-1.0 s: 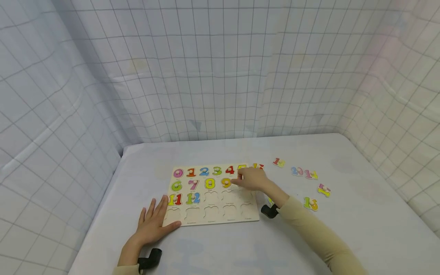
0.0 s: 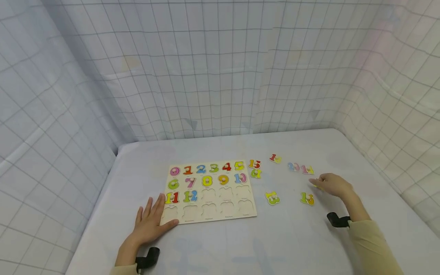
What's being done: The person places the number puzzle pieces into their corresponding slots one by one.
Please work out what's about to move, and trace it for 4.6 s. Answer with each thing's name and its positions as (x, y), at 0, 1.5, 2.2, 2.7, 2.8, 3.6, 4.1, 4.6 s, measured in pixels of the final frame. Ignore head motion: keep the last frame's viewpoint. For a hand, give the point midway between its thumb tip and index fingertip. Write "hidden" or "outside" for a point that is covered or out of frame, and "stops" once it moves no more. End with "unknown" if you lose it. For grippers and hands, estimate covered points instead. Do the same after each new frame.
green and yellow number 13 piece: (272, 198) (243, 191) (209, 194) stops

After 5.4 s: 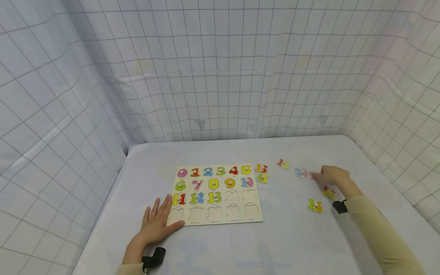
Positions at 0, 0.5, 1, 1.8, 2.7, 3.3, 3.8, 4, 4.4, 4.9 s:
pink and yellow number 14 piece: (311, 175) (312, 175) (303, 170) (244, 186) (230, 197) stops
right hand: (310, 178) (308, 178) (297, 170) (239, 187) (225, 196) (225, 197) (240, 180) (250, 172) (255, 169) (255, 168)

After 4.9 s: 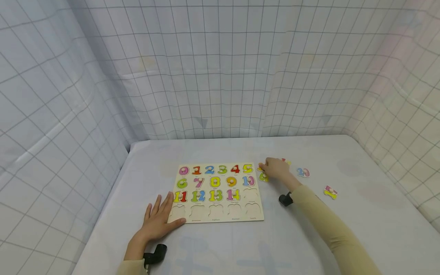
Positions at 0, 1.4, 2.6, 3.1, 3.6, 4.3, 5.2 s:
orange and red number 15 piece: (261, 167) (249, 193) stops
green and orange number 16 piece: (317, 205) (317, 205) (317, 205) (317, 205) (317, 205) (315, 204) (279, 195)
right hand: (256, 167) (245, 193) (244, 195) (263, 184) (298, 180) (311, 207) (274, 198)

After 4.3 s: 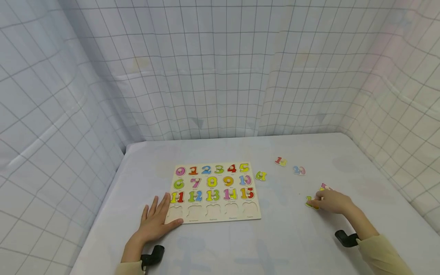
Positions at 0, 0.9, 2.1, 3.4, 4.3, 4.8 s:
green and orange number 16 piece: (311, 202) (275, 194) (182, 212) (173, 212) stops
right hand: (307, 205) (270, 196) (176, 213) (167, 215) (171, 213) (237, 182)

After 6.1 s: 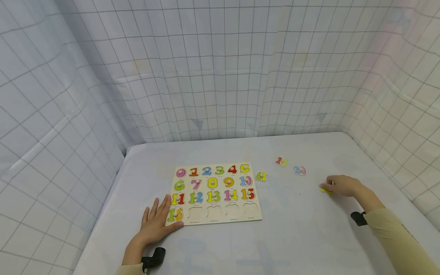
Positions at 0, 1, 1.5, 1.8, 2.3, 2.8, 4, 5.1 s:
yellow and pink number 17 piece: (327, 189) (279, 183) (236, 195) (212, 206) (194, 214) stops
right hand: (318, 188) (273, 183) (230, 192) (208, 202) (190, 211) (188, 213) (233, 166) (275, 162)

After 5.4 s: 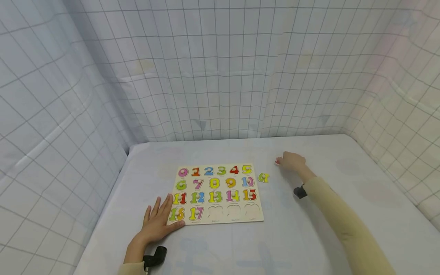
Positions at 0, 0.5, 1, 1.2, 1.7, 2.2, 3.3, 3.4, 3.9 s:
red and yellow number 18 piece: (278, 162) (240, 176) (217, 207) (215, 210) stops
right hand: (274, 162) (234, 175) (211, 204) (209, 209) (207, 212) (208, 212) (257, 177) stops

